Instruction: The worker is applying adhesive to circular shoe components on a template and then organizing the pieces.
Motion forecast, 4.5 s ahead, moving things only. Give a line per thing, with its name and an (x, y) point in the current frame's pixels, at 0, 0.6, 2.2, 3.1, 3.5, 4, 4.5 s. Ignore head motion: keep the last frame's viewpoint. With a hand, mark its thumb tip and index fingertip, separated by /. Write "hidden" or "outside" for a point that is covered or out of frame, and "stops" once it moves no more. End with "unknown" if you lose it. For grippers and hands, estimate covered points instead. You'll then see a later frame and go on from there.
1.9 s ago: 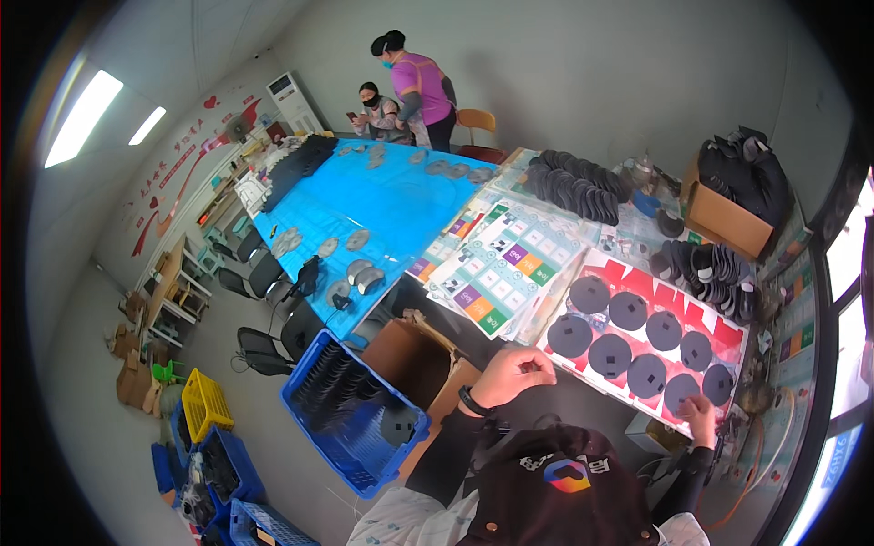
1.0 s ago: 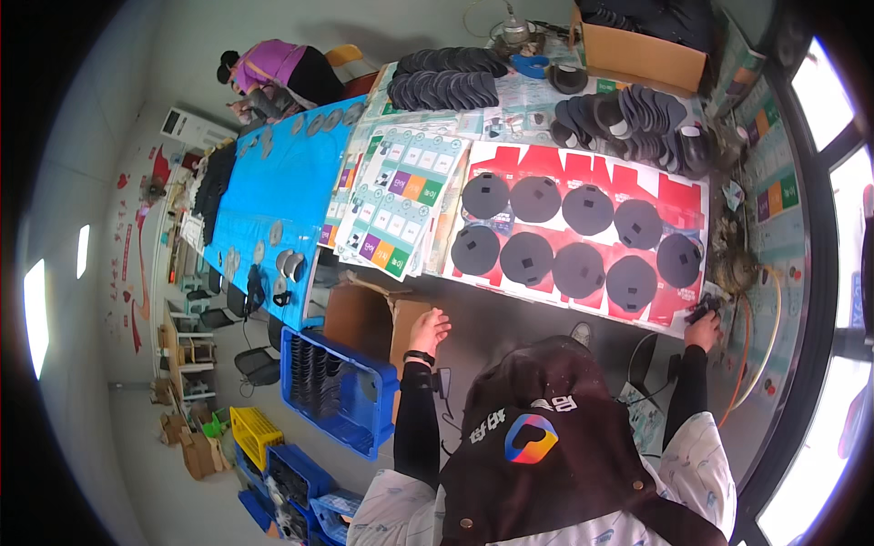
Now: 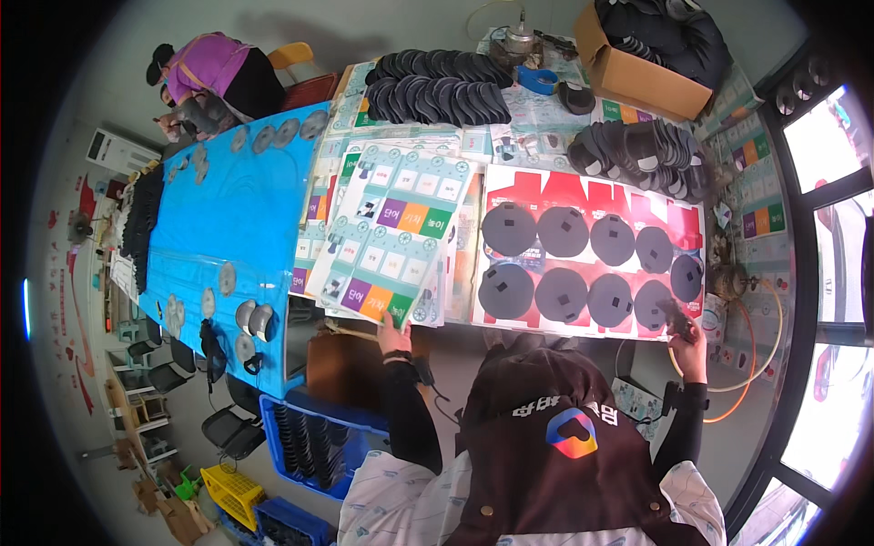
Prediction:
adhesive spray gun with hoses: (677, 319) (583, 310) (539, 306) (532, 311) (538, 303) (537, 301) (584, 285)
left hand: (385, 311)/(390, 310) (422, 333)/(427, 340) (423, 365)/(427, 364) (422, 371)/(427, 368) (425, 371)/(430, 369) (421, 367)/(427, 367) (270, 324)/(245, 298)
right hand: (674, 340)/(676, 317) (589, 325)/(585, 303) (544, 310)/(541, 303) (541, 312)/(534, 306) (544, 303)/(541, 300) (546, 313)/(543, 297) (594, 303)/(589, 295)

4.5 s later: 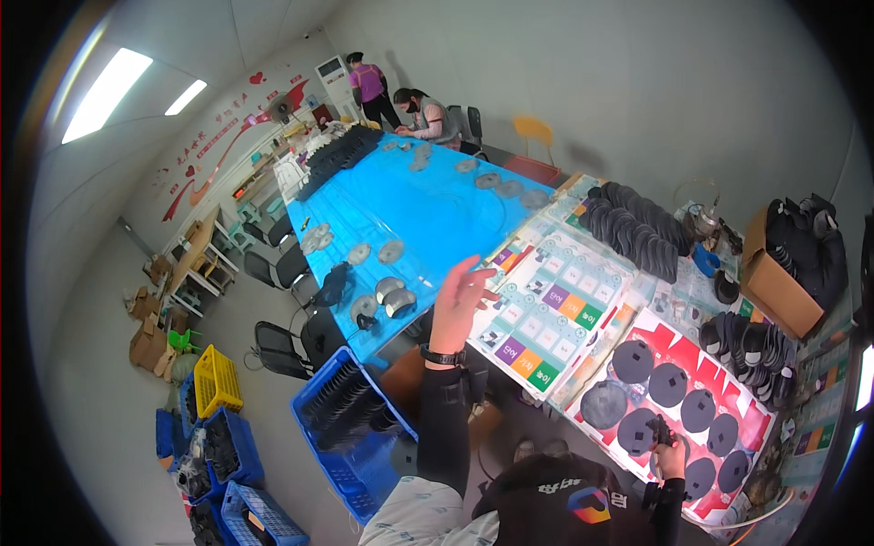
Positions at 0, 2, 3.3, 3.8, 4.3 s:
adhesive spray gun with hoses: (661, 431) (670, 456) (663, 450) (659, 449) (675, 443)
left hand: (482, 285)/(471, 259) (527, 382)/(529, 382) (509, 447)/(511, 447) stops
right hand: (660, 448)/(660, 441) (665, 463)/(669, 457) (663, 453)/(663, 451) (660, 455)/(661, 449) (674, 450)/(675, 445)

